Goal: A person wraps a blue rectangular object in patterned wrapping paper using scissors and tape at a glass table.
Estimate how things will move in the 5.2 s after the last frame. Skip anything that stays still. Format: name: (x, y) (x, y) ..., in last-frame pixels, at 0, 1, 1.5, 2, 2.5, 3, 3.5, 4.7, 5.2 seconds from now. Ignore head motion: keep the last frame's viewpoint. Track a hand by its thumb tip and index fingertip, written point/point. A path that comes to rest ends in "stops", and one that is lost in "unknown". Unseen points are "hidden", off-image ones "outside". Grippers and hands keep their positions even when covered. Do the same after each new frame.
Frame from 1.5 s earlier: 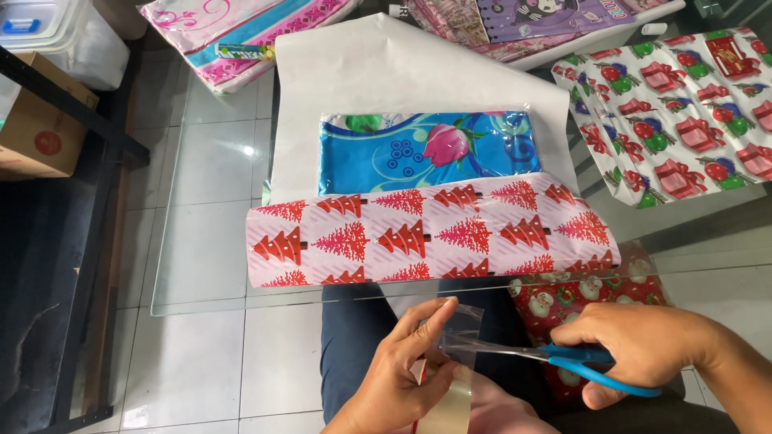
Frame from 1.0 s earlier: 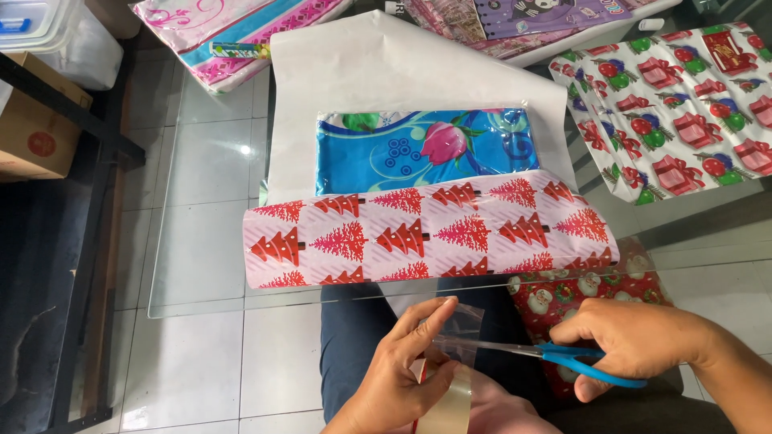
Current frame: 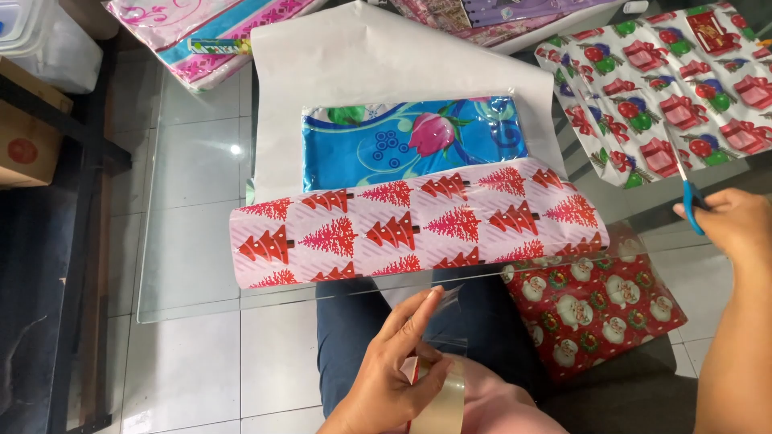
roll of clear tape: (437, 395) (437, 391) (385, 340) (356, 325) (190, 258) (192, 252) (168, 249) (173, 238) (173, 238)
pink Christmas-tree wrapping paper: (414, 223) (414, 223) (414, 223) (414, 223) (414, 223) (414, 223) (414, 223) (425, 213) (424, 197)
strip of clear tape: (445, 304) (406, 307) (337, 297) (330, 293) (45, 297) (22, 316) hidden hidden hidden
left hand: (444, 363)/(439, 293) (449, 414)/(396, 297) (411, 365)/(328, 314) (383, 355)/(321, 325) (176, 281)/(21, 310) (148, 285)/(13, 330) outside (397, 298)/(390, 243) (414, 253)/(403, 204)
right hand: (675, 207)/(708, 205) (439, 364)/(454, 368) (393, 330)/(419, 336) (364, 315)/(384, 283) (374, 293)/(359, 243) (189, 281)/(200, 270) (100, 289)/(121, 265) (484, 207)/(481, 171) (431, 232)/(431, 176)

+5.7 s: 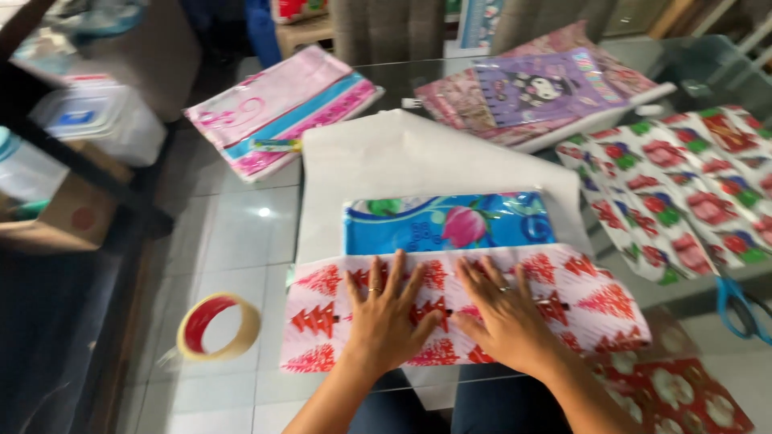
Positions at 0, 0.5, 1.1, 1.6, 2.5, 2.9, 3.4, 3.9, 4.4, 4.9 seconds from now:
pink Christmas-tree wrapping paper: (452, 289) (444, 295) (453, 288) (465, 288) (445, 262) (435, 267) (431, 272) (429, 271) (422, 277) (472, 278)
left hand: (441, 315)/(423, 263) (440, 301)/(426, 255) (472, 303)/(457, 259) (479, 299)/(476, 249) (521, 283)/(516, 242) (525, 276)/(515, 235) (528, 271)/(516, 234) (534, 269)/(520, 223) (535, 269)/(520, 222) (480, 229)/(487, 204)
right hand: (454, 319)/(456, 264) (501, 281)/(515, 228) (517, 271)/(537, 223) (537, 264)/(564, 218) (591, 283)/(649, 240) (597, 292)/(650, 251) (601, 292)/(650, 251) (604, 292)/(653, 253) (604, 292)/(652, 250) (490, 290)/(534, 235)

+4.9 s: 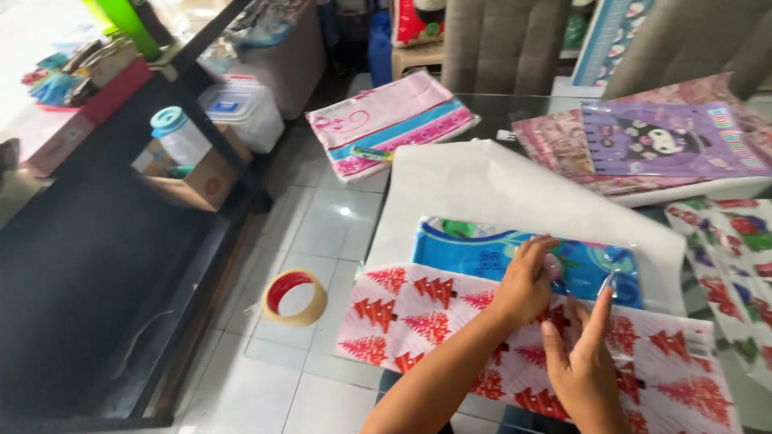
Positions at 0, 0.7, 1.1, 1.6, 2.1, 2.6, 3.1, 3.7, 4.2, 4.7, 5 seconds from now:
pink Christmas-tree wrapping paper: (531, 319) (505, 316) (507, 316) (506, 312) (503, 312) (506, 311) (504, 313) (515, 322) (510, 321) (504, 321) (502, 323)
strip of clear tape: (613, 280) (546, 276) (542, 272) hidden hidden hidden hidden (546, 281) (528, 280) (508, 279) (511, 278)
left hand: (549, 270)/(563, 246) (434, 307)/(398, 273) (467, 303)/(441, 261) (466, 304)/(437, 259) (470, 299)/(437, 255) (486, 285)/(470, 244) (486, 284)/(470, 244) (486, 289)/(481, 254) (488, 287)/(497, 259) (483, 288)/(491, 256) (482, 290)/(489, 257)
right hand: (545, 334)/(608, 290) (509, 333)/(553, 276) (507, 332)/(543, 275) (503, 329)/(528, 279) (495, 333)/(524, 280) (493, 333)/(521, 279) (493, 332)/(524, 278) (564, 285)/(551, 274) (543, 269)/(536, 271) (519, 279)/(521, 277) (520, 281)/(524, 277)

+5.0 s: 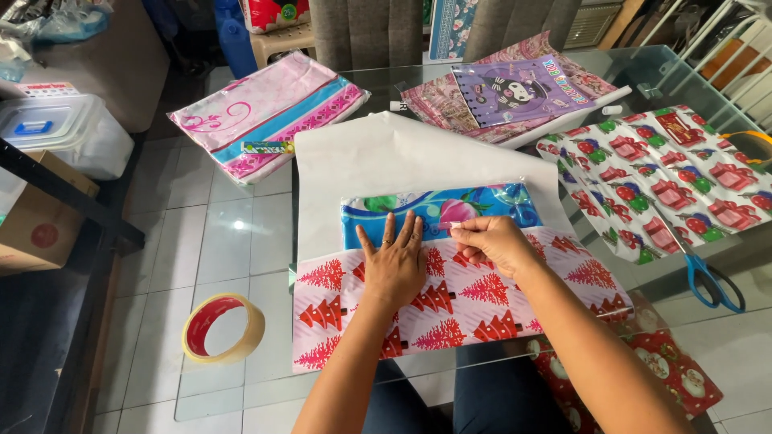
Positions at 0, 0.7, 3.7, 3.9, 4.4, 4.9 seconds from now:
pink Christmas-tree wrapping paper: (449, 275) (448, 277) (366, 210) (368, 208) (401, 225) (450, 261)
left hand: (424, 250)/(420, 219) (424, 251)/(420, 219) (426, 241)/(416, 210) (427, 251)/(415, 214) (420, 245)/(419, 214) (441, 270)/(433, 231)
right hand: (453, 233)/(454, 228) (453, 238)/(454, 230) (430, 238)/(431, 209) (425, 258)/(419, 241) (440, 262)/(432, 244) (465, 225)/(474, 197)

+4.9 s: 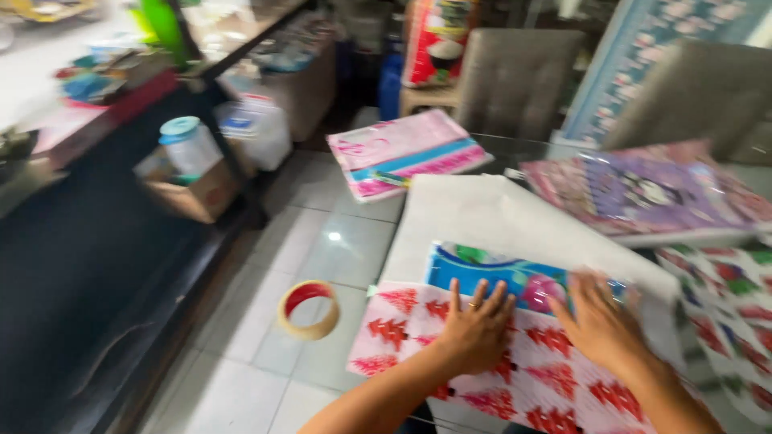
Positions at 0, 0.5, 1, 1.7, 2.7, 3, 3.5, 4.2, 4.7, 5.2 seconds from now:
pink Christmas-tree wrapping paper: (525, 332) (510, 330) (524, 323) (543, 343) (512, 348) (504, 348) (518, 344) (514, 344) (516, 350) (525, 357)
left hand: (513, 335)/(516, 295) (529, 192)/(514, 168) (535, 181)/(533, 173) (536, 296)/(537, 300) (535, 404)/(498, 346) (533, 402)/(498, 350) (527, 402)/(498, 358) (520, 404)/(500, 355) (525, 408)/(504, 356) (522, 407)/(516, 358)
right hand: (552, 303)/(570, 280) (507, 264)/(513, 272) (504, 267)/(507, 268) (638, 234)/(617, 216) (653, 378)/(607, 346) (649, 390)/(609, 356) (554, 302)/(571, 270) (701, 317)/(643, 279) (696, 317)/(678, 305) (570, 292)/(552, 274)

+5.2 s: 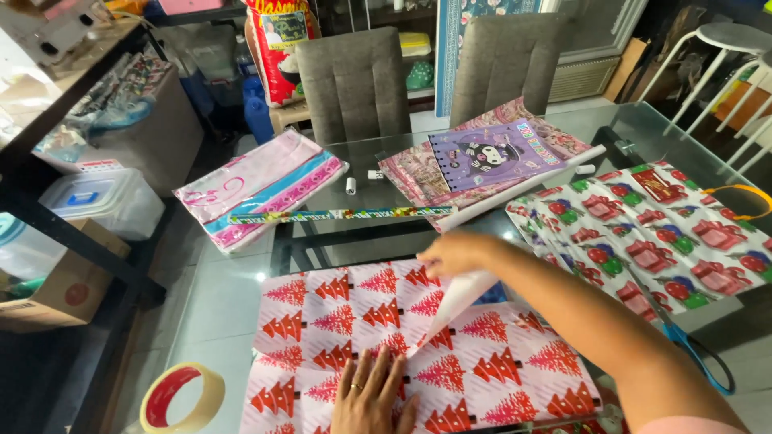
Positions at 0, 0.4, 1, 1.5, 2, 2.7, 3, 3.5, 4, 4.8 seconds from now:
left hand: (418, 399)/(401, 355) (421, 399)/(403, 358) (408, 402)/(393, 363) (405, 406)/(391, 366) (245, 356)/(219, 356) (241, 327)/(233, 330) (223, 323)/(236, 323) (271, 357)/(235, 336) (266, 362)/(240, 344) (263, 362)/(238, 343)
right hand: (430, 274)/(416, 261) (480, 282)/(481, 251) (427, 269)/(431, 268) (429, 265)/(419, 243) (379, 374)/(376, 332) (366, 406)/(356, 369) (363, 409)/(355, 371) (366, 404)/(356, 365) (449, 365)/(456, 323) (452, 378)/(453, 337)

